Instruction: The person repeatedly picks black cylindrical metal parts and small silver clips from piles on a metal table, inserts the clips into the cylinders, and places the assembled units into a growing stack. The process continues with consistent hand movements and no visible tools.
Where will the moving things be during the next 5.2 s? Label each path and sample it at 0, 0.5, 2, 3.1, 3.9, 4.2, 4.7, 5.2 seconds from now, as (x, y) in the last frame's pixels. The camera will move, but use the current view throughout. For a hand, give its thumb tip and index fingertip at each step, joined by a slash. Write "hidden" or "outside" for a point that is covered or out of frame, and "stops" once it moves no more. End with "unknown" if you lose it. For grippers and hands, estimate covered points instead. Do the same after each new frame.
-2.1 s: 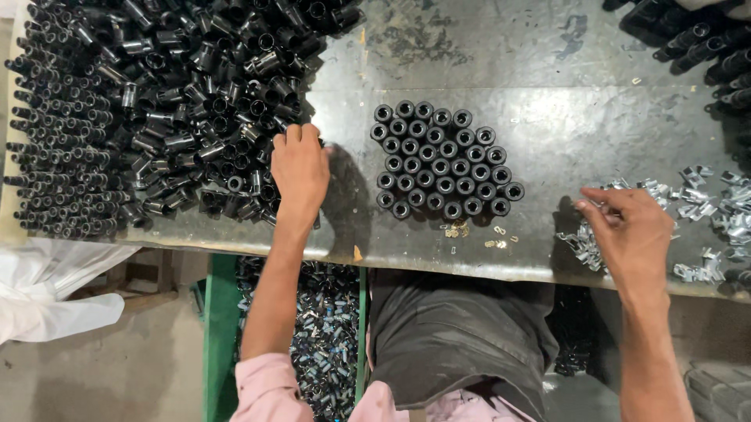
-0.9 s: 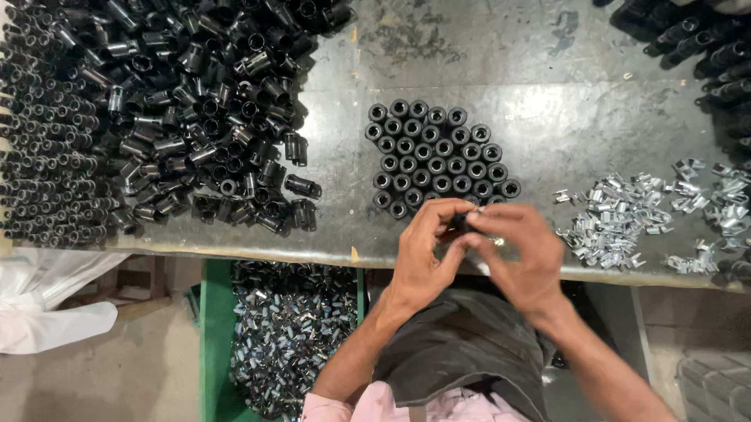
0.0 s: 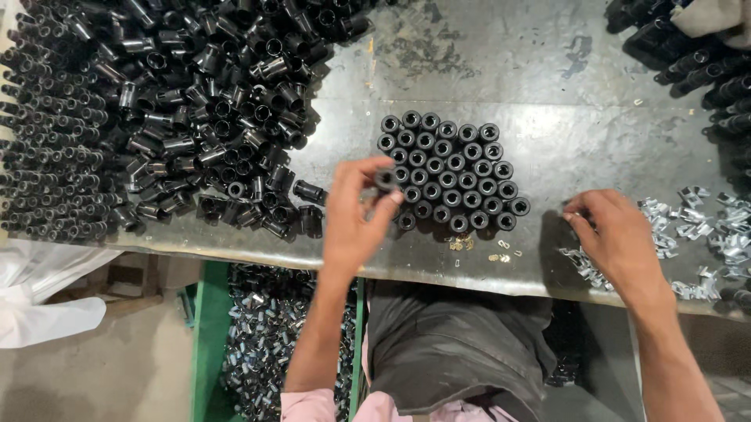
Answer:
black cylindrical part: (386, 179) (458, 229) (384, 167) (385, 175) stops
black cylindrical part: (311, 222) (311, 222) (311, 222) (467, 232) (477, 115) (467, 109) stops
black cylindrical part: (310, 192) (310, 192) (310, 192) (310, 192) (327, 207) (334, 212) (450, 220) (480, 223)
left hand: (398, 196)/(388, 166) (454, 234)/(450, 215) (370, 182)/(369, 152) (456, 237)/(463, 212) (340, 217)/(341, 196) (338, 220)/(331, 197) (449, 229)/(442, 201) (472, 235)/(472, 207)
right hand: (569, 215)/(574, 206) (477, 233)/(477, 219) (561, 234)/(567, 216) (484, 238)/(481, 225) (459, 117)/(460, 101) (583, 231)/(594, 217) (594, 204)/(594, 195) (527, 220)/(525, 205)

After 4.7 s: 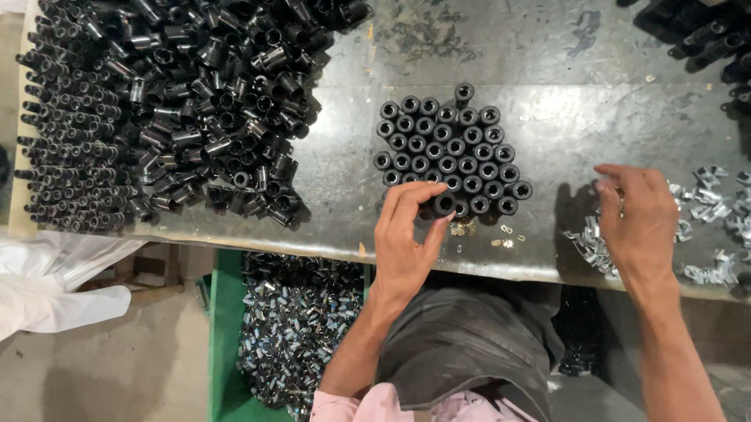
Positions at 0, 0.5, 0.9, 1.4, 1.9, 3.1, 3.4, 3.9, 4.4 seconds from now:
black cylindrical part: (444, 204) (473, 206) (463, 214) (397, 200) (380, 146) stops
black cylindrical part: hidden hidden hidden hidden hidden (453, 210) (454, 214) (464, 237) (512, 135)
small silver clip: hidden (553, 155) (553, 155) (553, 155) (551, 169) (461, 204) hidden hidden hidden
left hand: (447, 214)/(438, 186) (470, 220)/(468, 192) (457, 226)/(460, 200) (396, 213)/(387, 195) (309, 124)/(316, 110) (439, 222)/(455, 188) (441, 234)/(447, 200) (467, 252)/(467, 220) (284, 171)/(276, 156)
right hand: (601, 188)/(601, 178) (529, 205)/(527, 189) (482, 215)/(480, 201) (483, 224)/(477, 196) (551, 172)/(566, 165) (471, 217)/(468, 204) (454, 251)/(458, 222) (467, 252)/(473, 226) (529, 138)/(531, 119)

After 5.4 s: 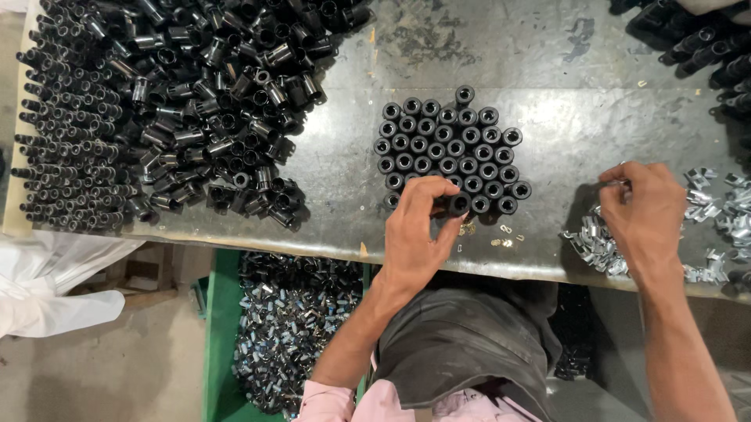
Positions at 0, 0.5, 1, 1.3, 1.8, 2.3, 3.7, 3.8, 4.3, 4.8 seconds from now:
black cylindrical part: (458, 204) (473, 208) (436, 66) (452, 95) stops
black cylindrical part: hidden hidden hidden hidden (324, 92) (449, 198) (476, 209) (483, 200) (433, 89) (433, 89)
small silver clip: hidden (623, 170) (623, 170) (622, 168) (620, 166) (485, 207) hidden hidden hidden hidden
left hand: (461, 213)/(452, 186) (465, 218)/(476, 189) (442, 79)/(444, 58) (389, 64)/(386, 57) (333, 98)/(320, 86) (448, 207)/(452, 178) (498, 212)/(483, 193) (488, 198)/(475, 178) (399, 51)/(382, 69) (364, 122)/(358, 94)
right hand: (611, 185)/(606, 179) (489, 215)/(486, 199) (629, 169)/(656, 166) (611, 177)/(627, 163) (610, 167)/(613, 159) (494, 212)/(489, 201) (496, 238)/(494, 209) (520, 228)/(515, 204) (608, 188)/(616, 187) (566, 197)/(565, 184)

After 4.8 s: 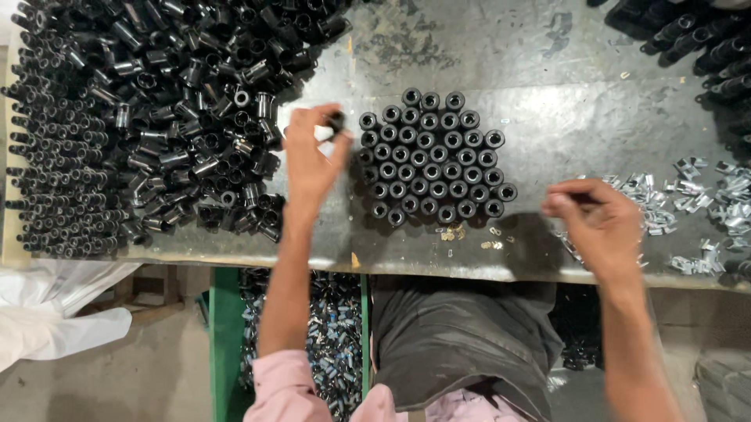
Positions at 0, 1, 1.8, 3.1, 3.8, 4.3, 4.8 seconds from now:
black cylindrical part: (336, 121) (445, 228) (392, 98) stops
black cylindrical part: hidden (291, 147) hidden (443, 221) (446, 216) (382, 145) (377, 106)
small silver clip: hidden (576, 185) hidden (476, 230) (449, 228) hidden hidden
left hand: (346, 133)/(337, 107) (436, 236)/(453, 200) (294, 130)/(290, 115) (441, 222)/(436, 206) (441, 224)/(442, 196) (385, 162)/(380, 140) (291, 107)/(286, 98)
right hand: (555, 197)/(552, 184) (470, 258)/(465, 224) (577, 180)/(586, 171) (476, 231)/(475, 213) (469, 221)/(463, 208) (506, 221)/(517, 194) (554, 220)/(560, 205)

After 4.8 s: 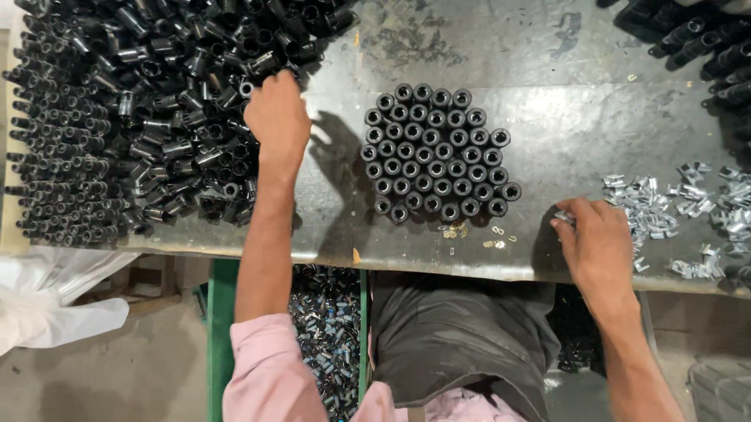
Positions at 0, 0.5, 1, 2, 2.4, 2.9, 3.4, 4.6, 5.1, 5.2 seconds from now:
black cylindrical part: hidden hidden (381, 241) (407, 251) (397, 229) (336, 163) stops
black cylindrical part: hidden hidden (269, 166) (269, 166) (269, 166) (314, 173) (364, 180) (508, 114) (506, 124) (506, 124)
left hand: (297, 101)/(292, 91) (293, 127)/(284, 107) (412, 232)/(405, 204) (425, 232)/(421, 214) (423, 224)/(408, 207) (307, 147)/(305, 126) (361, 201)/(357, 166) (319, 213)/(286, 194) (291, 187)/(272, 171) (298, 184)/(275, 171)
right hand: (557, 221)/(564, 206) (568, 216)/(567, 201) (551, 216)/(556, 200) (444, 230)/(437, 213) (449, 250)/(443, 224) (571, 208)/(577, 208) (569, 211)/(570, 195) (509, 117)/(516, 96) (604, 195)/(609, 183) (599, 193)/(606, 185)

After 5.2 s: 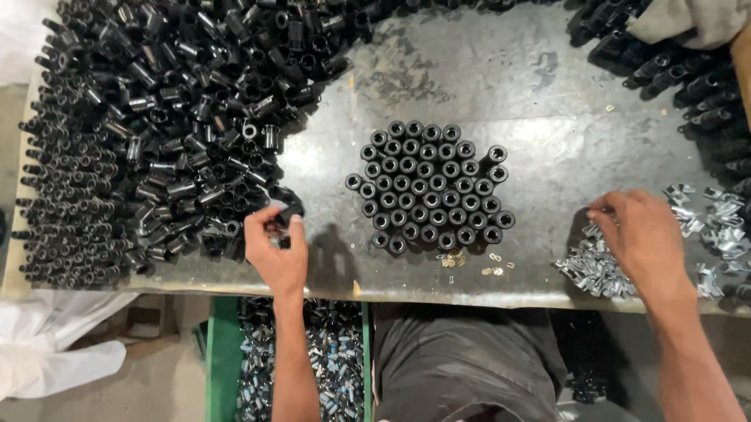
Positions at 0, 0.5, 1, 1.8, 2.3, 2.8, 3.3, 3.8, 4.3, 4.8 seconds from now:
black cylindrical part: (285, 216) (438, 245) (446, 250) (353, 176) stops
black cylindrical part: hidden (287, 203) (287, 203) (288, 198) (382, 242) (420, 257) (375, 258) (365, 225) stops
black cylindrical part: hidden (285, 253) (285, 253) (285, 253) (285, 253) (285, 253) (285, 253) (338, 251) (407, 247) (425, 257)
small silver clip: hidden (584, 200) (584, 200) (587, 191) (505, 224) hidden hidden hidden hidden hidden
small silver clip: hidden hidden hidden hidden hidden hidden hidden (614, 216) (461, 247) (439, 249)
left hand: (299, 218)/(277, 207) (440, 253)/(424, 230) (446, 259)/(443, 232) (302, 203)/(286, 182) (394, 249)/(385, 226) (425, 260)/(411, 246) (386, 261)/(366, 251) (295, 245)/(278, 234) (423, 249)/(411, 223) (433, 268)/(426, 245)
right hand: (592, 216)/(599, 208) (527, 228)/(524, 209) (466, 247)/(464, 233) (585, 193)/(590, 191) (520, 223)/(513, 207) (437, 257)/(434, 241) (484, 267)/(480, 248) (602, 217)/(608, 213) (469, 254)/(468, 238) (443, 251)/(441, 239)

